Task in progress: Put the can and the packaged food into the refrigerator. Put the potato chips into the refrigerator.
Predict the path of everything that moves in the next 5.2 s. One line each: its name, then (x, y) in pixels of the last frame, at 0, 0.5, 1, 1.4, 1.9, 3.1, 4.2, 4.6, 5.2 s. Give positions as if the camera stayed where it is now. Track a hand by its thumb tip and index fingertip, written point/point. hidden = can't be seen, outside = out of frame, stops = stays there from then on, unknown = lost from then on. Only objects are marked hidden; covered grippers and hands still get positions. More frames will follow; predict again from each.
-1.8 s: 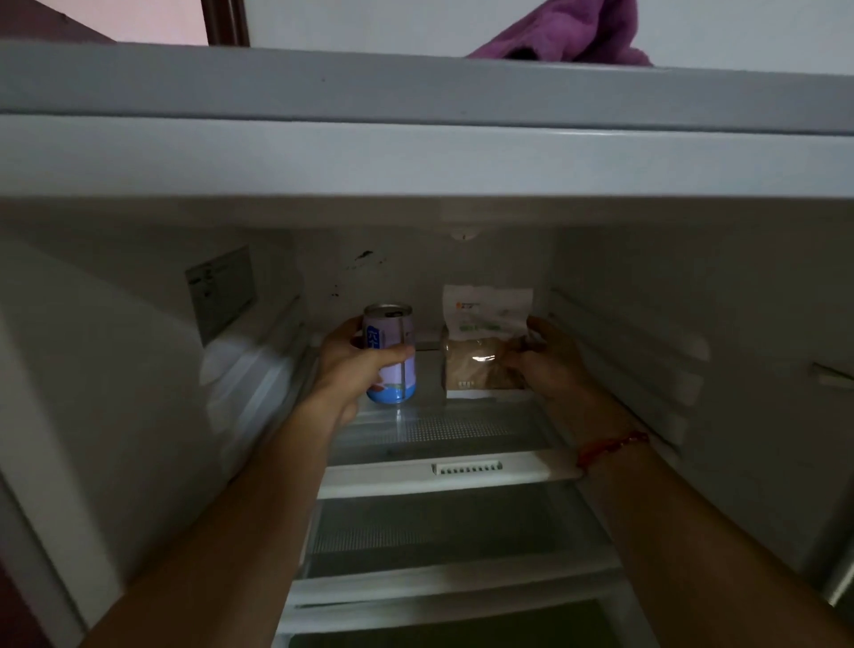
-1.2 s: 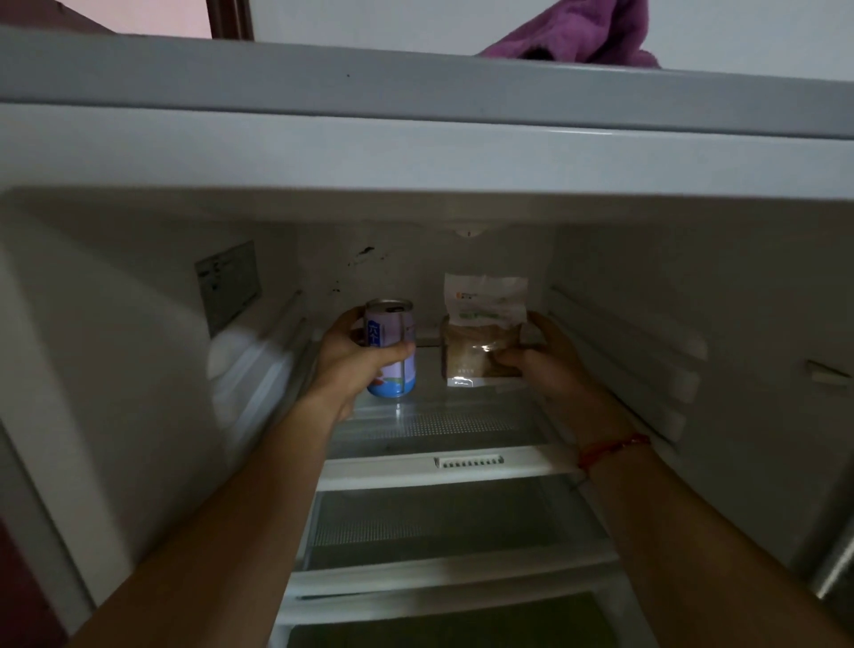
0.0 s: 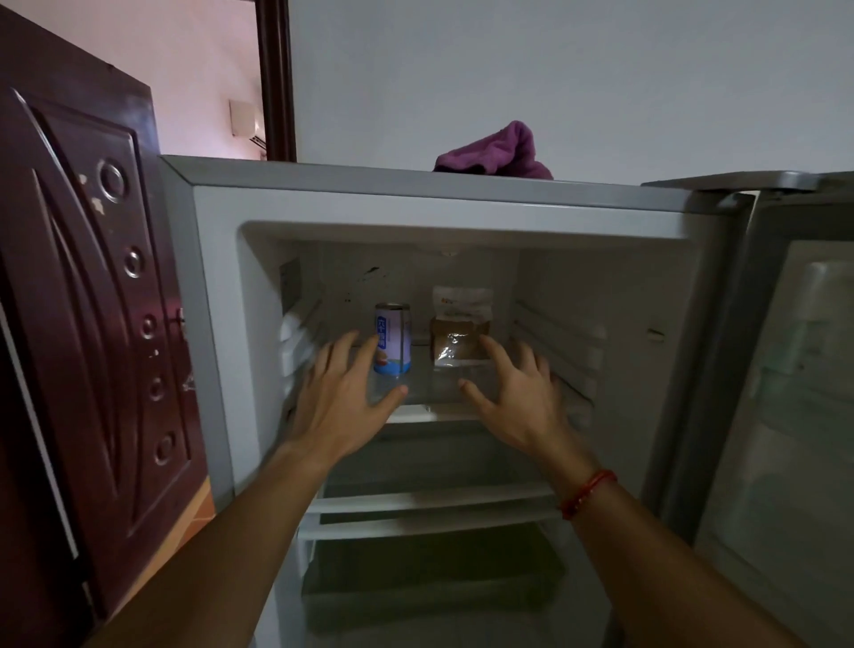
left hand: (404, 384)/(377, 339) (410, 392)/(382, 345) (401, 434)/(364, 368) (319, 595)/(291, 458) outside/(194, 628) unknown
right hand: (463, 379)/(485, 333) (465, 385)/(485, 336) (461, 420)/(486, 359) (437, 559)/(486, 446) outside/(564, 600) unknown

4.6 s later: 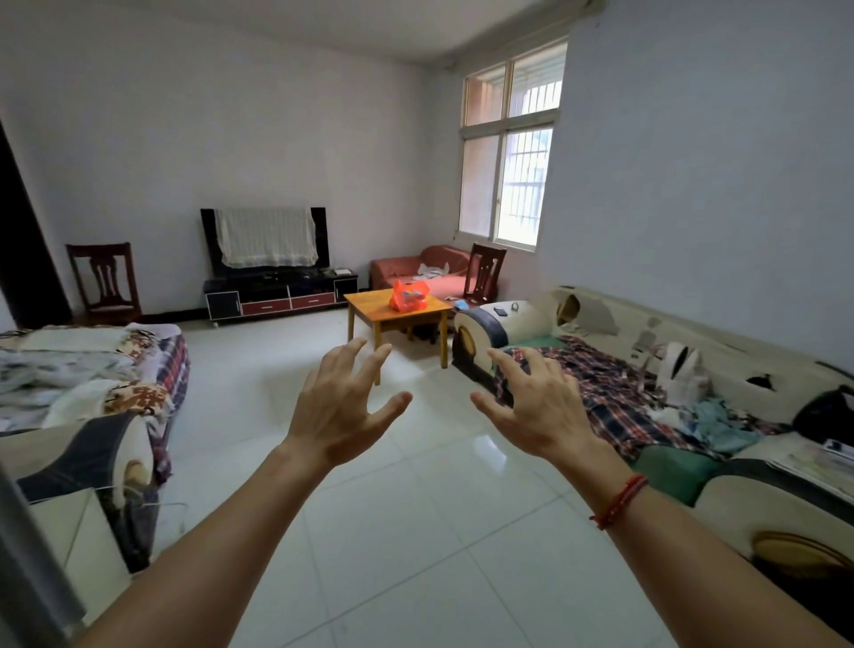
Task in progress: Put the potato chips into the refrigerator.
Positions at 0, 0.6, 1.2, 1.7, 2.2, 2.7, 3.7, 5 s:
left hand: (407, 392)/(386, 349) (419, 371)/(401, 337) (408, 316)/(397, 300) (419, 293)/(410, 283) (430, 271)/(421, 266) (419, 265)/(413, 261) (423, 255)/(417, 251) (412, 266)/(406, 265)
right hand: (472, 387)/(491, 345) (476, 368)/(489, 335) (442, 323)/(453, 300) (445, 297)/(453, 283) (450, 275)/(455, 266) (438, 269)/(443, 262) (437, 259)/(440, 254) (420, 268)/(422, 266)

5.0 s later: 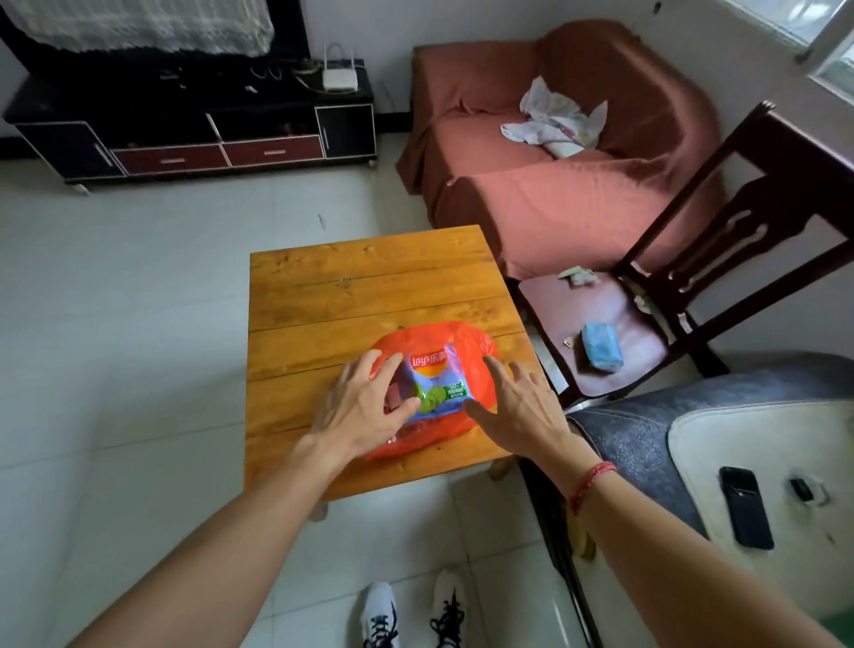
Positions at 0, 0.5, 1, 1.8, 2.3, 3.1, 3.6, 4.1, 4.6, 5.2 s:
blue Lay's potato chip bag: (434, 382) (434, 382) (431, 382) (431, 391) (436, 368) (384, 28) outside hidden hidden hidden
left hand: (417, 398)/(398, 350) (433, 374)/(409, 352) (417, 356)/(404, 362) (420, 371)/(409, 381) (426, 349)/(411, 353) (336, 54)/outside (21, 14)/outside unknown
right hand: (464, 398)/(487, 352) (444, 379)/(458, 348) (439, 354)/(457, 344) (436, 374)/(442, 377) (447, 350)/(447, 347) (416, 58)/outside (158, 7)/outside outside unknown

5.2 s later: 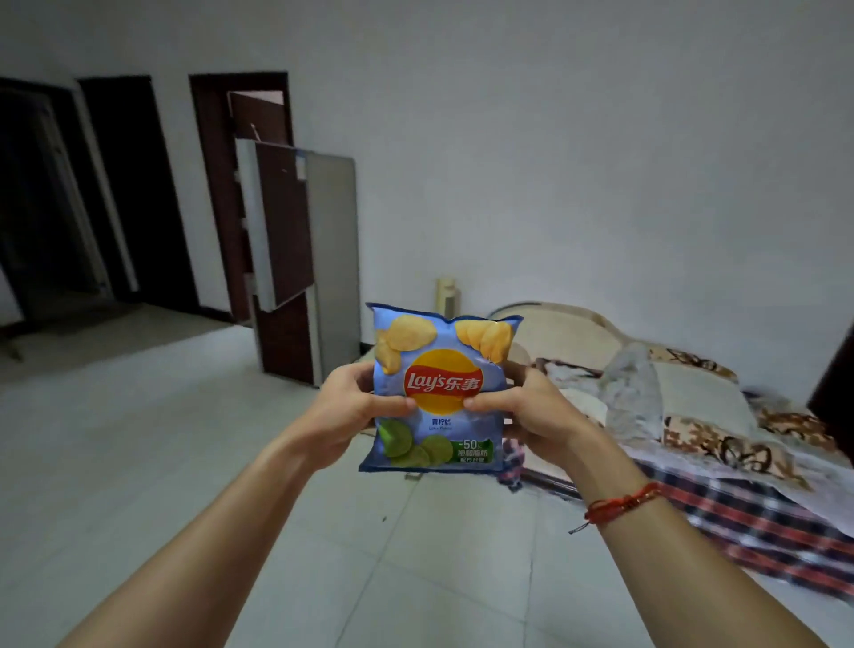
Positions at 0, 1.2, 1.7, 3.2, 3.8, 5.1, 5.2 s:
blue Lay's potato chip bag: (439, 390) (155, 388) (154, 361) (126, 245) (121, 229) (169, 214) (173, 212)
left hand: (415, 414)/(415, 385) (124, 413)/(122, 384) (128, 383)/(125, 362) (113, 250)/(111, 243) (110, 232)/(110, 227) (162, 217)/(165, 213) (166, 215)/(169, 212)
right hand: (463, 411)/(461, 372) (183, 394)/(184, 357) (177, 366)/(178, 340) (137, 248)/(139, 241) (129, 231)/(130, 225) (174, 216)/(175, 211) (177, 215)/(179, 210)

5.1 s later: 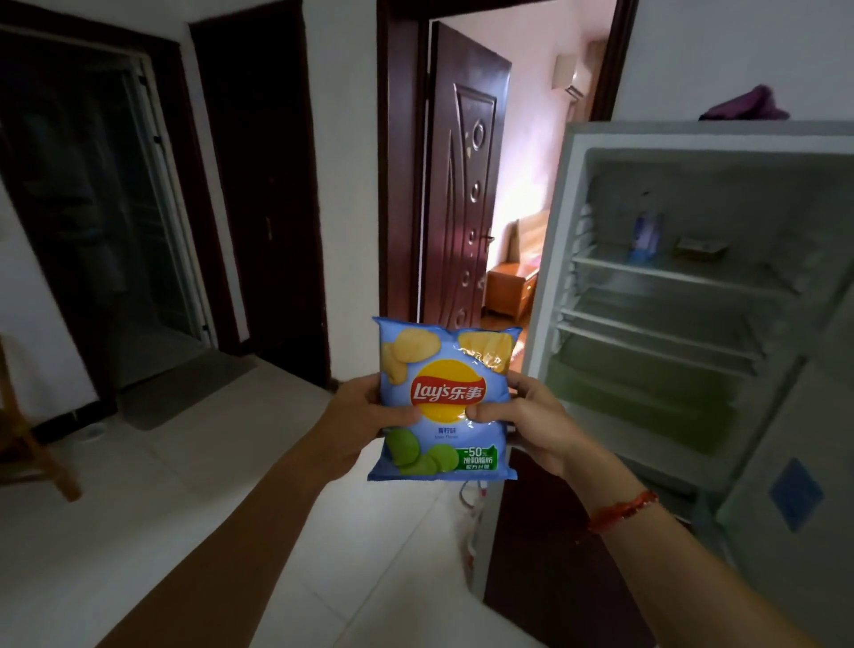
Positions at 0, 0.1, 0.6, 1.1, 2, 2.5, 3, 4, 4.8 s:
blue Lay's potato chip bag: (444, 399) (450, 383) (550, 381) (720, 415) outside outside outside outside outside
left hand: (419, 416)/(421, 387) (421, 391)/(422, 366) (500, 348)/(508, 332) (636, 346)/(656, 332) (764, 375)/(825, 381) (799, 379)/(853, 384) outside outside (820, 388)/outside
right hand: (468, 417)/(464, 384) (463, 394)/(463, 362) (529, 358)/(541, 336) (676, 368)/(702, 345) (816, 429)/outside (852, 427)/outside outside outside outside

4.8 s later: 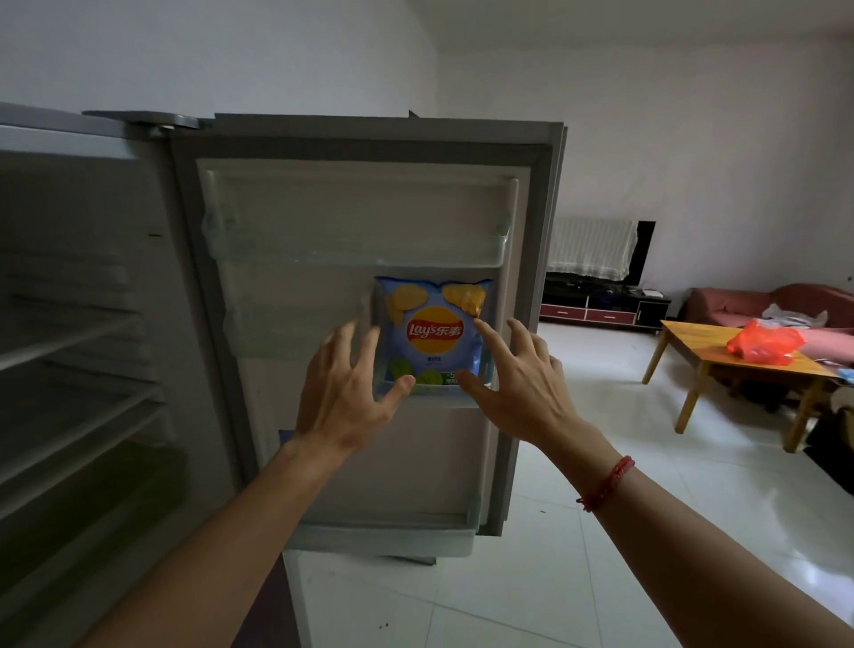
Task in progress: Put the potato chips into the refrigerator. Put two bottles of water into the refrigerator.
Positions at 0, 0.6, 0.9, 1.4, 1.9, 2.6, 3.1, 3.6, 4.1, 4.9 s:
left hand: (409, 372)/(370, 331) (457, 380)/(424, 336) (509, 381)/(484, 333) (636, 447)/(620, 390) (812, 530)/(779, 453) outside/(852, 460) (841, 443)/(815, 401) (804, 365)/(787, 343) (821, 339)/(805, 323) (799, 311)/(786, 303)
right hand: (455, 373)/(478, 314) (506, 379)/(528, 322) (564, 388)/(591, 333) (727, 482)/(786, 422) outside outside outside outside outside (830, 324)/(844, 313)

